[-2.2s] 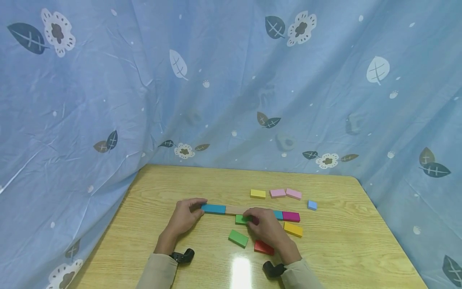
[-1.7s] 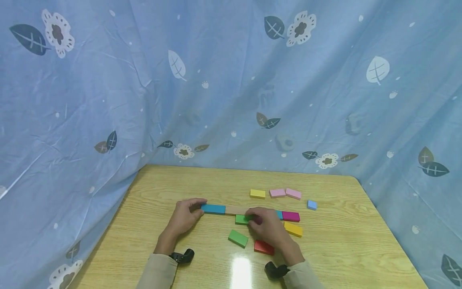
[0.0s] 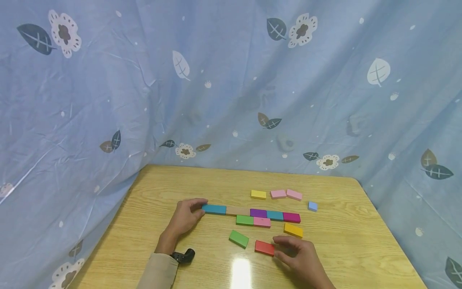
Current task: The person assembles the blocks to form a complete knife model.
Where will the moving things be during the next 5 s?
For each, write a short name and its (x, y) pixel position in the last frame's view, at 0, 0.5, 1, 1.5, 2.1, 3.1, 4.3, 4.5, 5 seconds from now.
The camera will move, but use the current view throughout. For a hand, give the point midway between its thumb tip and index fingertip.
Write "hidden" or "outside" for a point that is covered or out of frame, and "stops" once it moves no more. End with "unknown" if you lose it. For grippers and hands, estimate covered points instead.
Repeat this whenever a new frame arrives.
red rectangular block: (265, 248) (265, 247) (265, 241) (256, 230) (246, 229) stops
right hand: (274, 248) (269, 251) (271, 244) (262, 231) (252, 230) (249, 231) stops

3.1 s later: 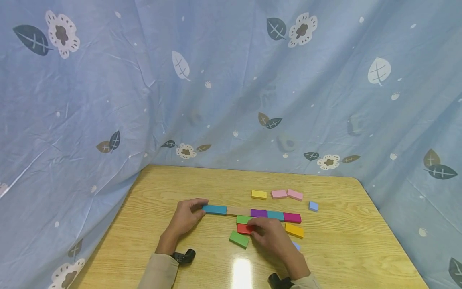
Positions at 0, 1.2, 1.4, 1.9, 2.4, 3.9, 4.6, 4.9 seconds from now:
green rectangular block: (239, 239) (239, 239) (239, 239) (239, 239) (239, 239) (245, 241) (281, 233) (272, 231)
right hand: (250, 231) (249, 231) (249, 231) (250, 234) (249, 242) (253, 243) (289, 235) (280, 233)

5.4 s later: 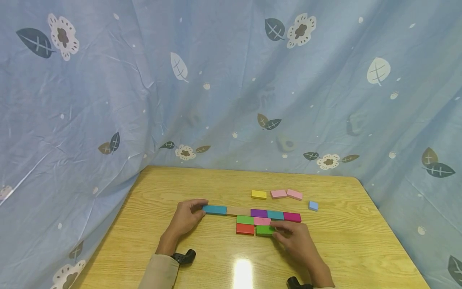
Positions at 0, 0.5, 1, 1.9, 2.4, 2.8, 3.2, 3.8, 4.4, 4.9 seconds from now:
orange-yellow rectangular block: (293, 230) (293, 230) (293, 230) (293, 230) (293, 230) (293, 230) (295, 230) (296, 231) (284, 230) (263, 233)
right hand: (272, 232) (271, 232) (267, 231) (277, 225) (308, 226) (305, 230) (301, 231) (303, 231) (293, 230) (271, 235)

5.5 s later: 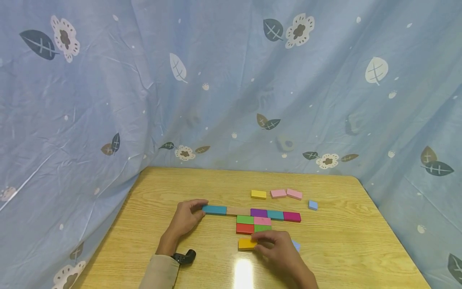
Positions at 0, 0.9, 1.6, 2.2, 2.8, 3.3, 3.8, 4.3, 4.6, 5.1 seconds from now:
left hand: (207, 209) (207, 209) (207, 209) (210, 207) (242, 225) (251, 236) stops
right hand: (253, 246) (247, 246) (247, 243) (248, 242) (286, 208) (304, 198) stops

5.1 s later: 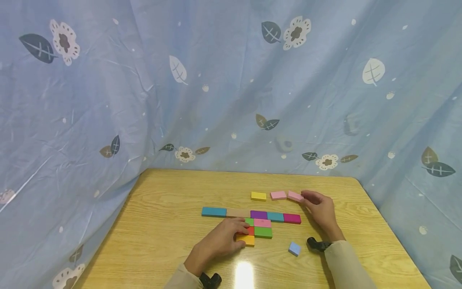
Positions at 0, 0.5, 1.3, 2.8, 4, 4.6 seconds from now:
light pink rectangular block: (296, 197) (300, 217) (273, 237) (264, 240) stops
right hand: (304, 197) (308, 217) (281, 238) (269, 243) (301, 198) (291, 191)

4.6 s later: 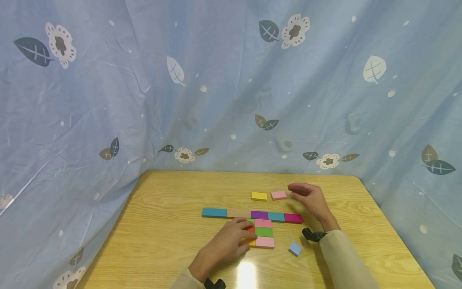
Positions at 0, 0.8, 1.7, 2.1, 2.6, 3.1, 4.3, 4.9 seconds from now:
light pink rectangular block: (279, 195) (279, 195) (297, 209) (288, 219) (282, 225) stops
right hand: (291, 191) (285, 194) (305, 210) (296, 218) (289, 223) (287, 225) (285, 224) (277, 193)

